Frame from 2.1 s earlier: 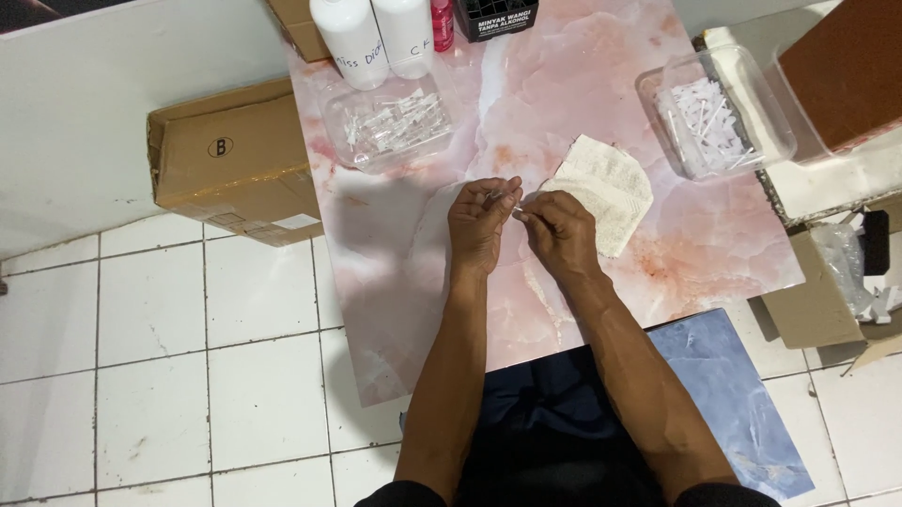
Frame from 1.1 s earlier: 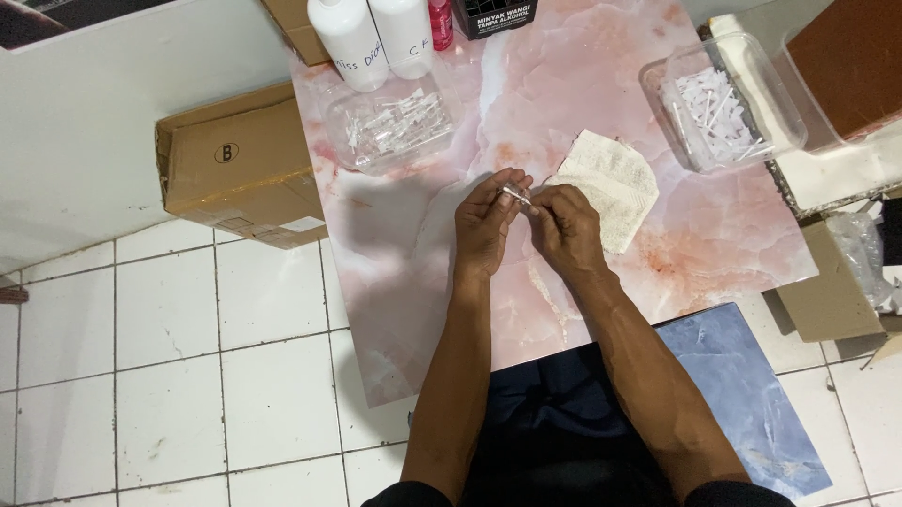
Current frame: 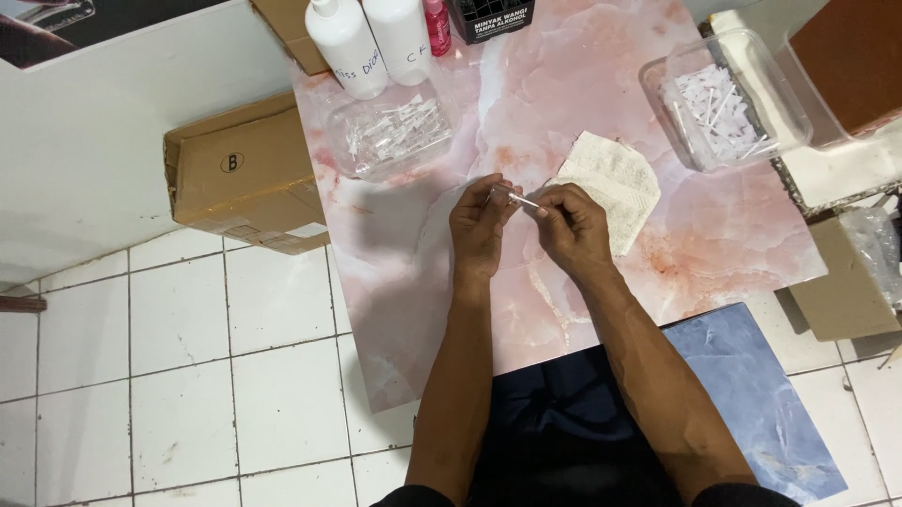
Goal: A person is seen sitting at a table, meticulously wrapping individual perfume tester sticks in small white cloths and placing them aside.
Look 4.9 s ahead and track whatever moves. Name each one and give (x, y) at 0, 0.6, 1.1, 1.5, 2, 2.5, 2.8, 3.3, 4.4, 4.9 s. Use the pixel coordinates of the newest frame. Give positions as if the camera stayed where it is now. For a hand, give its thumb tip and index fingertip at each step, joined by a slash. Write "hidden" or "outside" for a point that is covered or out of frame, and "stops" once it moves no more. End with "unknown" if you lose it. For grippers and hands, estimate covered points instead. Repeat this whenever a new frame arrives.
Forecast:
small clear glass vial: (500, 193) (505, 194) (518, 196) (513, 192) (516, 197) (519, 196) (523, 196) (527, 200) (514, 192) (507, 194)
thin white stick: (524, 201) (528, 200) (533, 201) (533, 195) (526, 199) (536, 197) (546, 195) (548, 199) (529, 198) (527, 201)
left hand: (502, 191)/(498, 174) (507, 193)/(504, 179) (521, 201)/(516, 176) (498, 189)/(506, 177) (519, 199)/(521, 177) (524, 199)/(522, 181) (523, 203)/(526, 182) (529, 207)/(532, 186) (517, 198)/(508, 178) (513, 197)/(495, 176)
right hand: (532, 204)/(530, 205) (537, 201)/(531, 200) (536, 202)/(530, 201) (546, 199)/(541, 196) (550, 203)/(535, 204) (545, 201)/(543, 198) (556, 193)/(551, 187) (551, 195)/(552, 189) (535, 204)/(537, 199) (548, 200)/(534, 201)

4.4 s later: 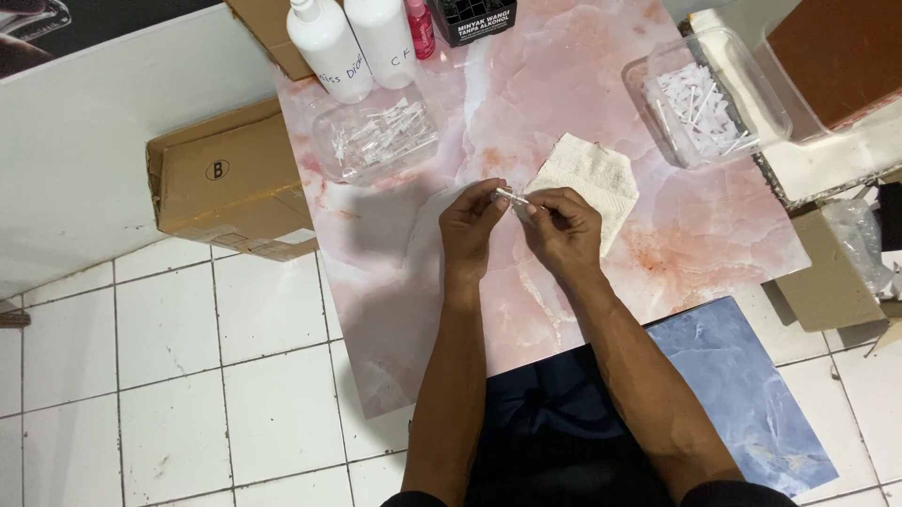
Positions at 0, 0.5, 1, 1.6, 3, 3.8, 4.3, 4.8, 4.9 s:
small clear glass vial: (502, 193) (495, 196) (497, 198) (494, 201) (508, 193) (466, 188) (478, 189) (490, 190) (498, 195)
left hand: (505, 199)/(495, 180) (501, 199)/(482, 177) (505, 201)/(495, 180) (505, 201)/(495, 186) (499, 193)/(501, 176) (462, 188)/(454, 177) (476, 189)/(467, 174) (489, 193)/(482, 175) (505, 196)/(494, 182)

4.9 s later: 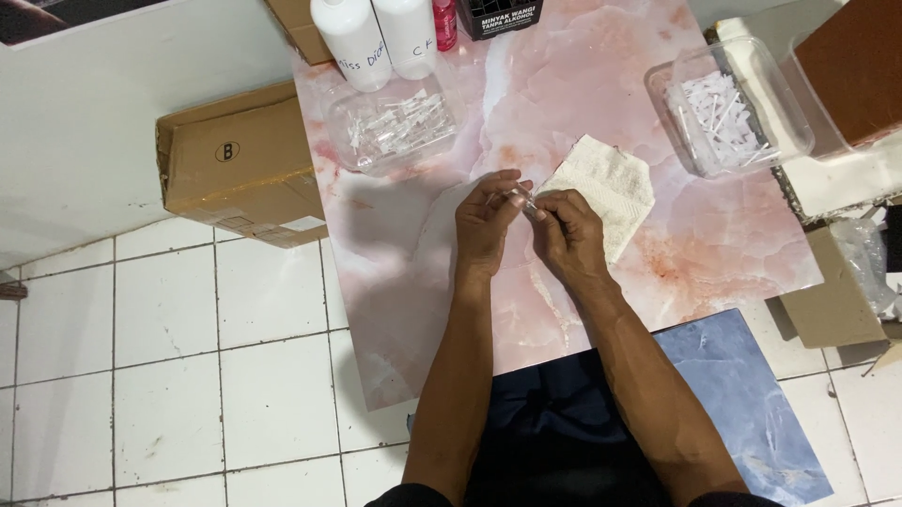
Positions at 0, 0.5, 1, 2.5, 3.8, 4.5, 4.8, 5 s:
small clear glass vial: (516, 193) (518, 190) (509, 202) (537, 209) (531, 209) (516, 201) stops
thin white stick: (528, 203) (530, 197) (528, 210) (560, 203) (577, 195) (573, 189) (576, 179) (591, 189)
left hand: (522, 195)/(513, 180) (524, 199)/(513, 174) (533, 201)/(513, 181) (553, 216)/(552, 193) (548, 216)/(546, 198) (525, 205)/(521, 190) (524, 208)/(519, 184) (525, 209)/(518, 183)
right hand: (537, 207)/(529, 204) (549, 202)/(539, 199) (538, 207)/(529, 211) (563, 193)/(563, 191) (591, 176)/(597, 177) (600, 184)/(605, 179) (596, 186)/(603, 183) (613, 198)/(623, 193)

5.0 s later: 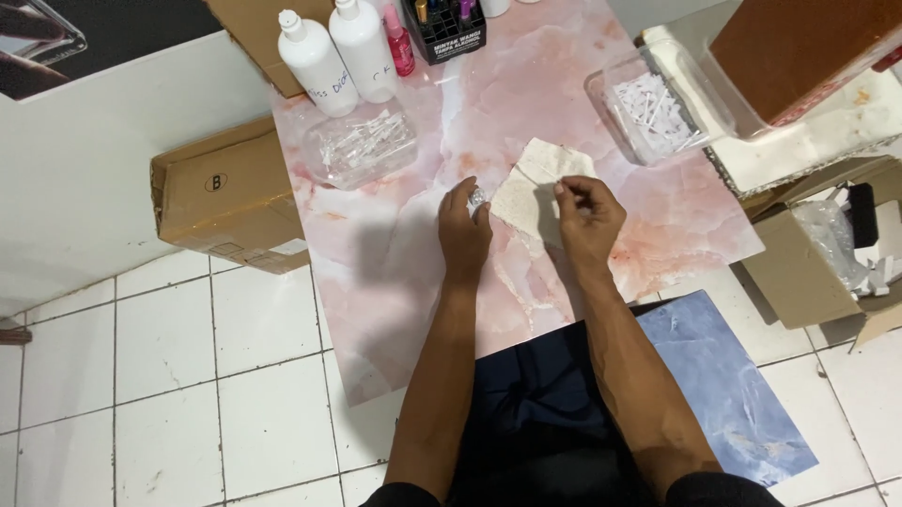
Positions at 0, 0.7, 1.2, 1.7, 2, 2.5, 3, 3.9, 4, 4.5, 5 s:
thin white stick: (536, 179) (574, 186) hidden hidden hidden hidden hidden hidden hidden hidden hidden
tiny white plastic piece: hidden hidden hidden hidden hidden hidden hidden (640, 70) (624, 74) (524, 111) (492, 161)
left hand: (484, 206)/(474, 182) (502, 198)/(485, 185) (643, 121)/(638, 121) (634, 112)/(636, 111) (629, 119)/(635, 121) (635, 92)/(643, 83) (630, 114)/(633, 104) (631, 79)/(638, 64) (620, 81)/(626, 65) (518, 124)/(523, 109) (467, 172)/(464, 160)
right hand: (556, 185)/(564, 180) (577, 211)/(580, 208) (679, 127)/(679, 122) (660, 122)/(654, 106) (660, 120)/(648, 111) (676, 105)/(668, 93) (654, 124)/(648, 114) (674, 60)/(661, 47) (636, 67)/(633, 51) (520, 113)/(527, 83) (494, 158)/(495, 151)

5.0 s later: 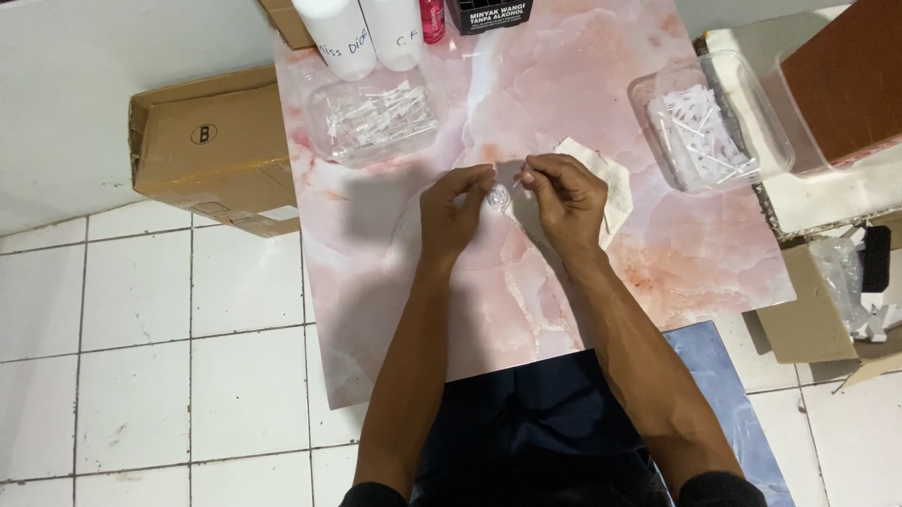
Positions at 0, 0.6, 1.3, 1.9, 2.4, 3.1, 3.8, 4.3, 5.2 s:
tiny white plastic piece: (521, 173) (502, 187) (493, 191) (490, 193) hidden hidden hidden hidden hidden
left hand: (489, 179)/(489, 165) (515, 210)/(502, 188) (509, 207)/(502, 182) (503, 208)/(496, 190) (503, 204)/(497, 192) (499, 206)/(496, 195) (496, 207)/(498, 196) (493, 207)/(492, 198) (499, 202)/(492, 189)
right hand: (524, 170)/(527, 162) (505, 183)/(506, 179) (503, 188)/(495, 186) (493, 193)/(491, 190) (495, 193)/(492, 193) (495, 187)/(494, 196) (492, 190)/(496, 201) (493, 194)/(497, 204) (554, 194)/(555, 182)

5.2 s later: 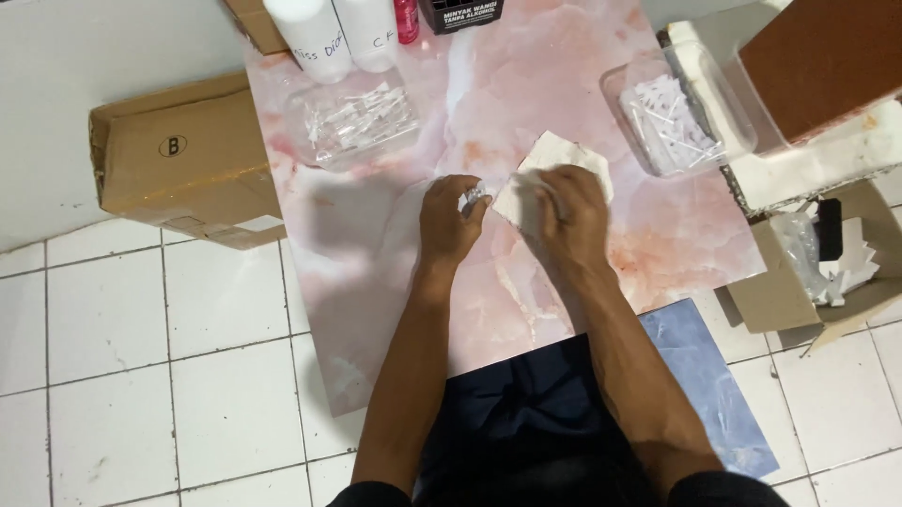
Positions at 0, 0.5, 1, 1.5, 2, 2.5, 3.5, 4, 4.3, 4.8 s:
small clear glass vial: (472, 197) (503, 203) (476, 197) (489, 205) (489, 199) (490, 194) (468, 177) (493, 211) (502, 192) hidden
small cream-white cloth: (552, 180) (552, 180) (548, 182) (515, 195) (514, 189) (545, 180) (525, 179) (523, 192) (545, 180) (513, 199)
left hand: (484, 198)/(477, 186) (510, 213)/(507, 195) (491, 193)/(485, 180) (500, 203)/(499, 191) (500, 201)/(492, 165) (496, 195)/(496, 178) (470, 177)/(464, 149) (509, 215)/(504, 201) (512, 198)/(509, 171) (497, 193)/(489, 183)
right hand: (539, 187)/(540, 176) (601, 201)/(601, 194) (517, 218)/(529, 190) (515, 192)/(501, 194) (512, 182)/(511, 179) (573, 179)/(561, 176) (523, 192)/(514, 195) (516, 194)/(513, 191) (551, 178)/(534, 175) (505, 202)/(508, 191)

